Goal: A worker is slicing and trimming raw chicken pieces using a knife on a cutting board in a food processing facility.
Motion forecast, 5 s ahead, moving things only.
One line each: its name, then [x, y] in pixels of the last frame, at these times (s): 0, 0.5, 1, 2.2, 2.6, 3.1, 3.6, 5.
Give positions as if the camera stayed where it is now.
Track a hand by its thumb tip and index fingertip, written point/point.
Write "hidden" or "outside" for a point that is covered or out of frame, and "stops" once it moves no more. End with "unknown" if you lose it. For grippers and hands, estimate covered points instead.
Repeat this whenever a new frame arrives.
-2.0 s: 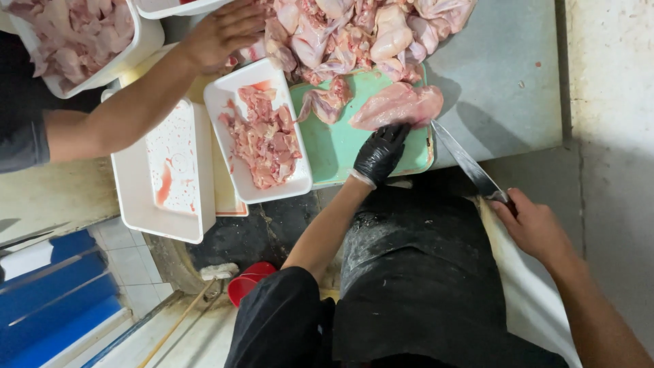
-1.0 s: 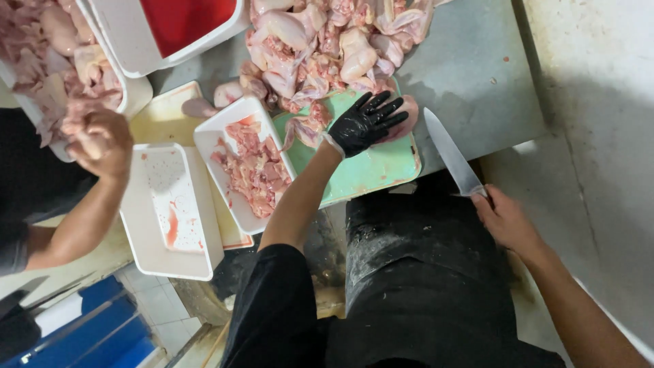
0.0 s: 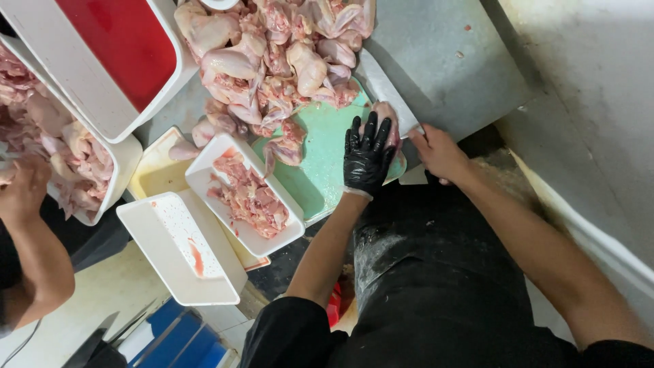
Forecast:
large kitchen knife: [396, 105] [412, 157] [398, 153] [396, 190] [400, 225] [401, 160] [436, 144] [408, 168]
small narrow chicken slice: hidden hidden hidden hidden hidden [318, 124] [317, 138] [317, 138]
left hand: [394, 149]/[390, 120] [395, 154]/[395, 127] [393, 148]/[391, 122] [407, 160]/[397, 128] [390, 141]/[385, 118] [309, 123]/[301, 117] [401, 144]/[402, 118] [407, 155]/[399, 120]
right hand: [408, 129]/[415, 150] [423, 176]/[432, 171] [404, 163]/[412, 159] [411, 203]/[418, 209] [429, 238]/[437, 241] [421, 183]/[431, 193] [457, 174]/[460, 190] [421, 187]/[430, 178]

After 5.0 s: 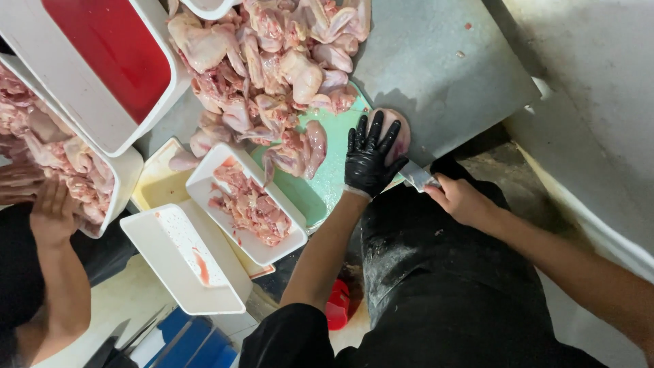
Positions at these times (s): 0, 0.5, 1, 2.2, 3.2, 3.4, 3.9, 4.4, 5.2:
large kitchen knife: [411, 172] [410, 183] [398, 194] [440, 154] [426, 153] [415, 149] [409, 163] [410, 172] [402, 180]
left hand: [408, 159]/[399, 123] [414, 167]/[399, 123] [415, 166]/[397, 121] [360, 155]/[344, 132] [401, 161]/[399, 127] [401, 158]/[399, 125] [397, 156]/[396, 127] [401, 158]/[397, 128] [410, 170]/[396, 127]
right hand: [425, 191]/[434, 182] [422, 201]/[431, 189] [409, 206]/[417, 196] [462, 184]/[467, 201] [446, 183]/[451, 181] [428, 173]/[434, 180] [419, 181]/[425, 191] [427, 192]/[436, 192] [406, 189]/[417, 185]

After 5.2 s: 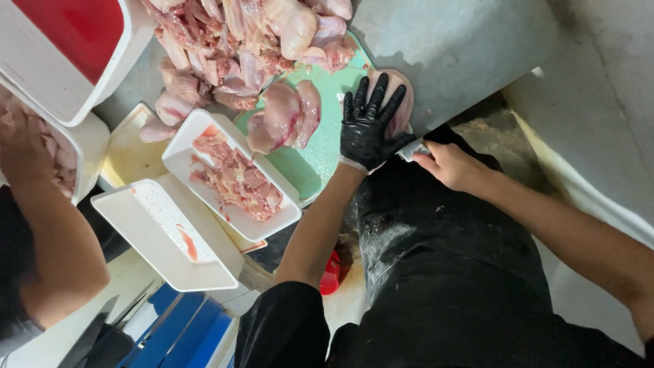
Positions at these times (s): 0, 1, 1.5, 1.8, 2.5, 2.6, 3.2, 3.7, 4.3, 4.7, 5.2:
large kitchen knife: [407, 148] [396, 169] [403, 214] [420, 204] [441, 166] [430, 154] [410, 153] [392, 151] [405, 138] [398, 140] [424, 122]
large skinless chicken breast: [389, 107] [394, 113] [398, 127] [402, 124] [390, 157] [390, 157] [390, 157] [390, 157] [390, 157] [390, 157] [376, 141]
broad chicken breast slice: hidden hidden hidden hidden [363, 144] [363, 145] [348, 141] [342, 134] [306, 125] [252, 127] [271, 120]
left hand: [416, 138]/[403, 88] [420, 137]/[408, 88] [400, 126]/[380, 84] [401, 102]/[381, 73] [359, 140]/[358, 126] [360, 145]/[362, 130] [331, 146]/[335, 124] [334, 148]/[322, 133] [303, 138]/[298, 121] [234, 147]/[217, 140] [383, 120]/[359, 92]
right hand: [411, 158]/[421, 154] [412, 185]/[419, 188] [434, 227]/[445, 229] [452, 221]/[454, 218] [473, 190]/[482, 198] [458, 178]/[469, 183] [447, 165]/[464, 182] [404, 154]/[414, 184] [439, 161]/[453, 168] [432, 167]/[439, 164] [454, 155]/[462, 158]

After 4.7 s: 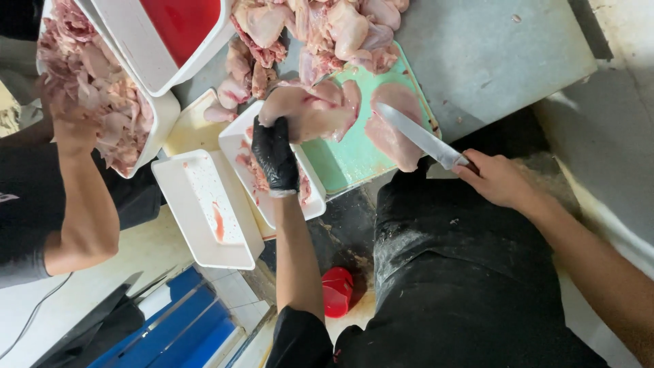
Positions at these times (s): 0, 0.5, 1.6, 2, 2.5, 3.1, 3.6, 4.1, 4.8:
large kitchen knife: [426, 141] [452, 126] [453, 133] [442, 142] [439, 153] [433, 158] [443, 139] [437, 147] [433, 156]
large skinless chicken breast: [395, 125] [402, 117] [417, 113] [417, 112] [416, 116] [417, 118] [420, 93] [421, 96] [422, 100]
broad chicken breast slice: [298, 110] [313, 113] stops
left hand: [281, 118]/[269, 109] [415, 122]/[396, 93] [431, 133]/[423, 95] [430, 134]/[423, 95] [432, 137]/[424, 99] [434, 139]/[423, 97] [434, 118]/[420, 86] [440, 129]/[425, 89] [444, 134]/[425, 89]
right hand: [455, 168]/[462, 169] [478, 158]/[485, 164] [471, 163]/[480, 167] [456, 168]/[463, 172] [449, 172]/[458, 178] [443, 177]/[453, 176] [451, 154]/[458, 161] [440, 158]/[450, 163] [436, 169]/[447, 171]

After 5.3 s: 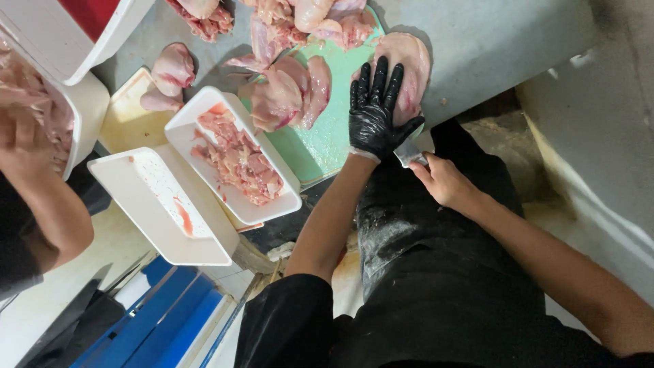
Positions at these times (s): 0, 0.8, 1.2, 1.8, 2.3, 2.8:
large kitchen knife: [408, 152] [413, 193] [424, 191] [428, 134] [403, 124] [415, 179]
large skinless chicken breast: [400, 82] [399, 97] [394, 83] [392, 92] stops
thin pale chicken breast slice: hidden hidden hidden [328, 104] [312, 119] [302, 123]
left hand: [424, 116]/[399, 68] [410, 77]/[387, 65] [376, 46]/[366, 41] [298, 78]/[298, 68] [307, 114]/[302, 101] [286, 115]/[284, 98]
right hand: [412, 165]/[420, 173] [446, 214]/[453, 215] [456, 210]/[468, 214] [458, 170]/[468, 163] [433, 154]/[447, 146] [449, 204]/[462, 201]

